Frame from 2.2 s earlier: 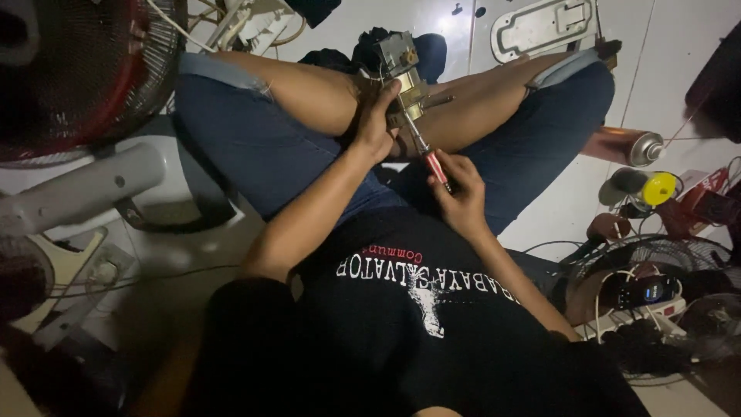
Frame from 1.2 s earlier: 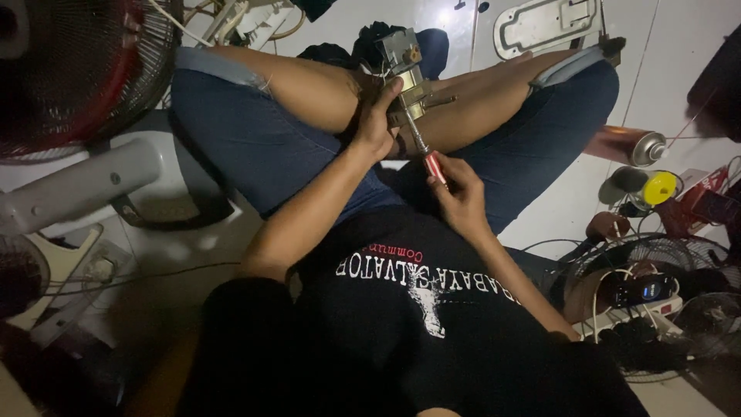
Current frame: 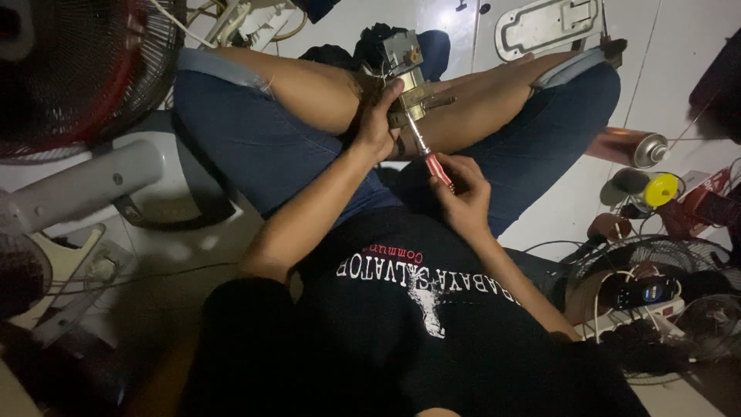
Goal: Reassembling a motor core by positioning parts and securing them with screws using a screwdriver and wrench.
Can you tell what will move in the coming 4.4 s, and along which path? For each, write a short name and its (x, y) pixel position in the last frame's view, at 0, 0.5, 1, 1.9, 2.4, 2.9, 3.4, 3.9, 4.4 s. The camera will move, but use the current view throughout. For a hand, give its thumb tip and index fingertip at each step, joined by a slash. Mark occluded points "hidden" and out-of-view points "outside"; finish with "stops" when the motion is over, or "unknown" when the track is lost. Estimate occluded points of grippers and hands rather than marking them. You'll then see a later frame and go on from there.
red-handled screwdriver: (428, 155) (429, 157) (431, 156) outside outside outside (423, 171) (426, 165) (419, 158)
red-handled knife: hidden hidden hidden outside outside outside (394, 177) (401, 169) (393, 155)
left hand: (403, 74)/(402, 87) (405, 79)/(400, 89) (404, 80)/(403, 85) (398, 85)/(407, 76) (406, 83)/(419, 77) (402, 84)/(413, 73) (375, 97)/(383, 86) (395, 97)/(400, 92) (411, 98)/(413, 91)
right hand: (430, 181)/(436, 161) (434, 181)/(434, 165) (428, 177)/(439, 158) outside outside outside (381, 190)/(396, 181) (389, 168)/(402, 168) (390, 145)/(396, 151)

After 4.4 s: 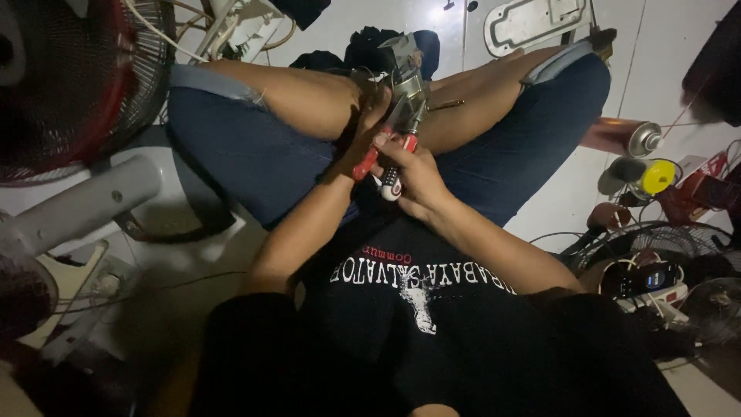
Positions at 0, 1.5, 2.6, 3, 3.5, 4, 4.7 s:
metal fan motor core: (404, 81) (394, 88) (399, 81) (412, 79) (436, 50) (502, 9) (443, 24)
red-handled screwdriver: (405, 148) outside (453, 5) outside stops
red-handled knife: (377, 145) outside outside stops
small black cloth: (303, 9) (303, 9) (303, 9) (303, 9) (303, 9) outside (412, 72)
left hand: (397, 92)/(401, 86) (388, 98)/(392, 90) (395, 82)/(402, 74) (393, 85)/(406, 77) (431, 116)/(413, 46) outside (415, 65)/(411, 53)
right hand: (377, 138)/(384, 144) outside (443, 30)/(445, 15) (432, 132)/(450, 66) (433, 74)/(438, 34) (506, 7)/outside (422, 68)/(449, 23)

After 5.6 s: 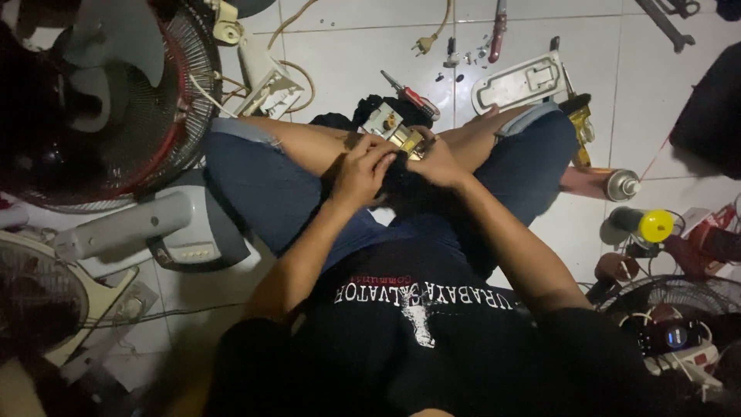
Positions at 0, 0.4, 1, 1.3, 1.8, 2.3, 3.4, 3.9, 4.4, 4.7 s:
metal fan motor core: (396, 132) (394, 134) (384, 87) (383, 93) (385, 99) (388, 100) (398, 93) (400, 90) stops
red-handled screwdriver: (411, 96) (411, 96) (411, 96) (411, 96) (411, 96) (415, 70) (450, 104) (457, 94) stops
small black cloth: (402, 183) (398, 181) (391, 139) (392, 143) (383, 146) (380, 147) (401, 139) (404, 135) stops
left hand: (394, 155)/(398, 148) (385, 154)/(386, 151) (371, 111)/(377, 100) (371, 119)/(375, 112) (370, 116)/(373, 110) (374, 115)/(378, 110) (384, 106)/(386, 99) (382, 108)/(383, 103) (378, 100)/(385, 89) (378, 101)/(389, 81)
right hand: (404, 162)/(410, 127) (396, 163)/(404, 128) (393, 111)/(393, 91) (392, 122)/(392, 87) (399, 121)/(403, 86) (433, 77)/(437, 71) (448, 115)/(447, 106) (452, 112)/(447, 98) stops

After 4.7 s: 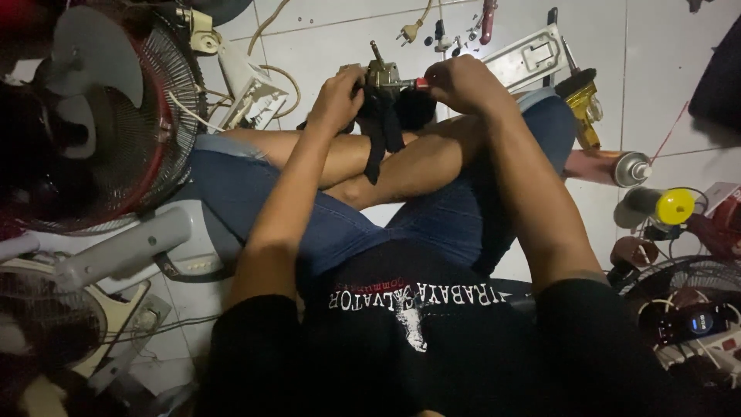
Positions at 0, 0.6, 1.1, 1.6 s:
red-handled screwdriver: (424, 83) (417, 78) (404, 74) (411, 77)

